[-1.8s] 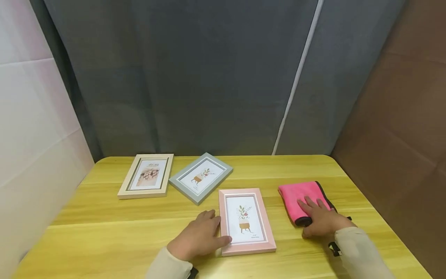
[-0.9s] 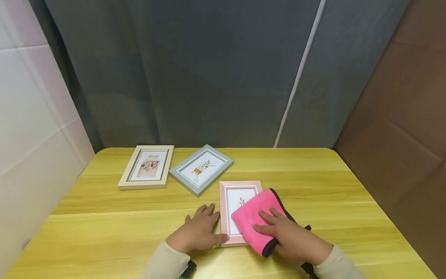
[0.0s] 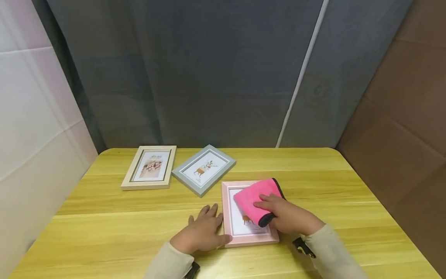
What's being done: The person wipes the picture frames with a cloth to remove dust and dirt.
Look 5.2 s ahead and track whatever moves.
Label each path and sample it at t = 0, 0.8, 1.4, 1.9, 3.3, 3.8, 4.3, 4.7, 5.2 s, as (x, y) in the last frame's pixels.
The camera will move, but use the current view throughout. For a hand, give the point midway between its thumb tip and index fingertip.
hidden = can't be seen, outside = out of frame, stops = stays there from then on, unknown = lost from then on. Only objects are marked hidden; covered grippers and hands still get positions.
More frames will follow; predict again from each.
pink cloth with black trim: (259, 200) (252, 188) (260, 217) (256, 192) (259, 176) (240, 187) (263, 186) (263, 186) (245, 190)
right hand: (254, 212) (243, 198) (253, 226) (248, 205) (249, 181) (231, 197) (244, 195) (249, 196) (235, 202)

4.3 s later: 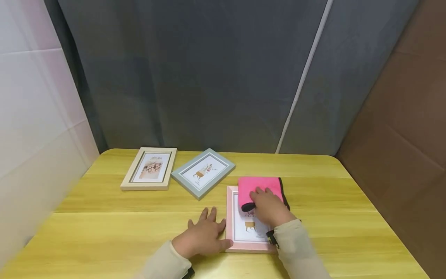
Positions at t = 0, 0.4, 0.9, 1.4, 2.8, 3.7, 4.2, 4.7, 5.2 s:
pink cloth with black trim: (261, 191) (261, 190) (243, 194) (263, 192) (239, 225) (240, 220) (241, 196) (236, 217) (236, 195)
right hand: (242, 199) (247, 200) (233, 205) (244, 202) (229, 238) (232, 231) (226, 208) (218, 230) (222, 205)

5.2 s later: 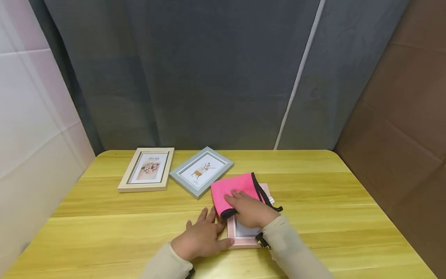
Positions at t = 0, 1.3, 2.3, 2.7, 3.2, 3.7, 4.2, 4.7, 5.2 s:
pink cloth with black trim: (235, 193) (263, 199) (254, 216) (262, 210) (249, 219) (277, 203) (308, 201) (308, 204) (308, 206)
pink picture frame: (251, 215) (253, 215) (250, 214) (250, 214) (250, 214) (250, 213) (250, 214) (249, 212) (256, 182)
left hand: (222, 230) (218, 203) (217, 204) (217, 204) (217, 204) (217, 204) (215, 206) (224, 229) (230, 198)
right hand: (221, 204) (251, 212) (239, 231) (245, 228) (238, 235) (265, 215) (281, 208) (285, 210) (285, 210)

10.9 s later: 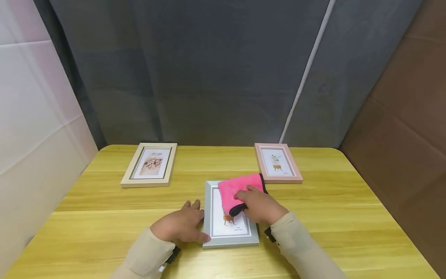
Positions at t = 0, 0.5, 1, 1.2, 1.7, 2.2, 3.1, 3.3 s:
pink cloth with black trim: hidden (243, 220) (242, 200) (241, 190) (242, 227) (240, 193) (240, 197) (239, 190)

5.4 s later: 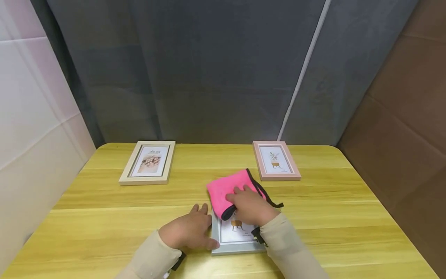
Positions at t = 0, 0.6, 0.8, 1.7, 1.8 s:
pink cloth with black trim: (232, 192) (245, 191) (229, 194) (227, 195) (225, 194)
right hand: (222, 204) (235, 200) (220, 207) stops

